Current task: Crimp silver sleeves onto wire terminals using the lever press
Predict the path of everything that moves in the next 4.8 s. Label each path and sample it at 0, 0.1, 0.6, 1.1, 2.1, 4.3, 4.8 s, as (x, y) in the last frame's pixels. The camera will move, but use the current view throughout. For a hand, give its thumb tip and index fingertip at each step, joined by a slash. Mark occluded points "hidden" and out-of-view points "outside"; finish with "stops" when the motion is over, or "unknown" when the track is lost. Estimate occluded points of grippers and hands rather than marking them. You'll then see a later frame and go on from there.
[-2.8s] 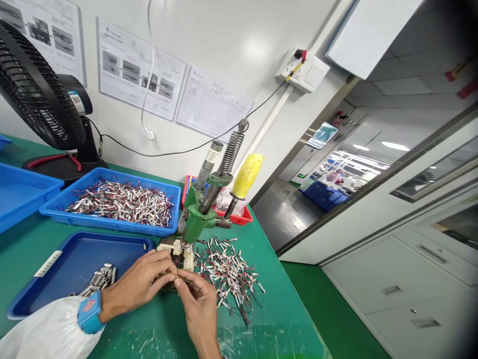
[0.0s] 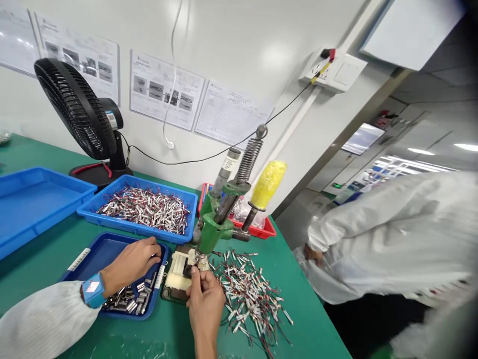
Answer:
small silver sleeve: hidden hidden (183, 249) (193, 250) (197, 255) (157, 238) (85, 224)
left hand: (158, 254)/(158, 261) (158, 252)/(159, 259) (181, 247)/(183, 247) (192, 249)/(191, 242) (200, 252)/(195, 241) (158, 240)/(159, 240) (81, 227)/(91, 221)

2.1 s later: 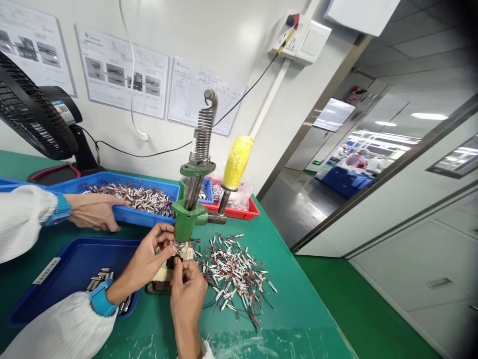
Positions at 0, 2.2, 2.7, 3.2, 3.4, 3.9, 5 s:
small silver sleeve: (176, 246) (125, 236) (26, 233) hidden hidden hidden hidden
left hand: (178, 243)/(173, 232) (125, 237)/(129, 238) (19, 237)/(35, 228) (87, 250)/(99, 237) (109, 279)/(121, 265) (132, 261)/(133, 269) (136, 265)/(140, 267)

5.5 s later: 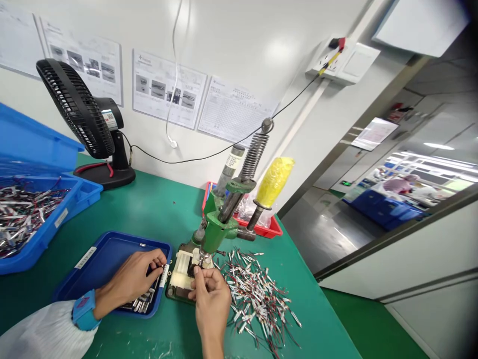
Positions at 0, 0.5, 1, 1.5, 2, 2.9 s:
small silver sleeve: (164, 266) (174, 263) (197, 249) (202, 257) stops
left hand: (162, 266)/(165, 269) (173, 264)/(174, 261) (194, 251)/(197, 248) (200, 254)/(198, 260) (197, 257)/(199, 248) (199, 259)/(202, 252)
right hand: (198, 265)/(196, 279) (199, 267)/(196, 282) (199, 267)/(195, 280) (201, 267)/(196, 281) (257, 245)/(253, 247) (271, 146)/(272, 162)

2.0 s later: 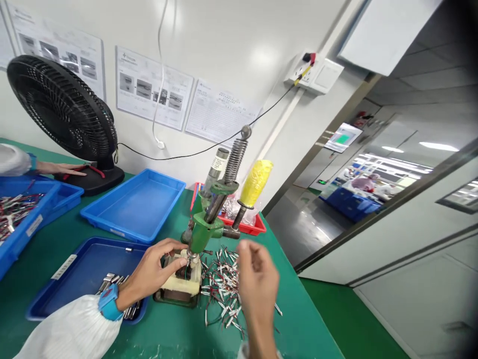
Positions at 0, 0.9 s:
right hand: (241, 243)/(238, 245) (252, 150)/(253, 165)

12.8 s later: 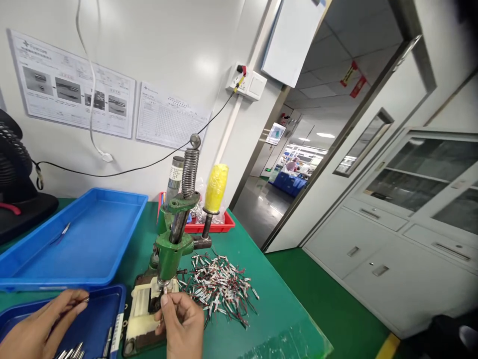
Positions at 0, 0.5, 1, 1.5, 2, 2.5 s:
yellow-wrapped press lever: (216, 187) (216, 187) (216, 187) (216, 187) (216, 187) (247, 254)
wire terminal with red and black leads: (165, 291) (161, 295) (161, 293) (162, 292) (161, 294) (160, 308)
small silver sleeve: hidden hidden hidden (160, 285) (161, 288) (159, 301)
right hand: (166, 294)/(157, 308) (160, 294)/(158, 316) (163, 294)/(159, 319) (163, 294)/(157, 318) (201, 274)/(198, 276) (260, 197)/(243, 199)

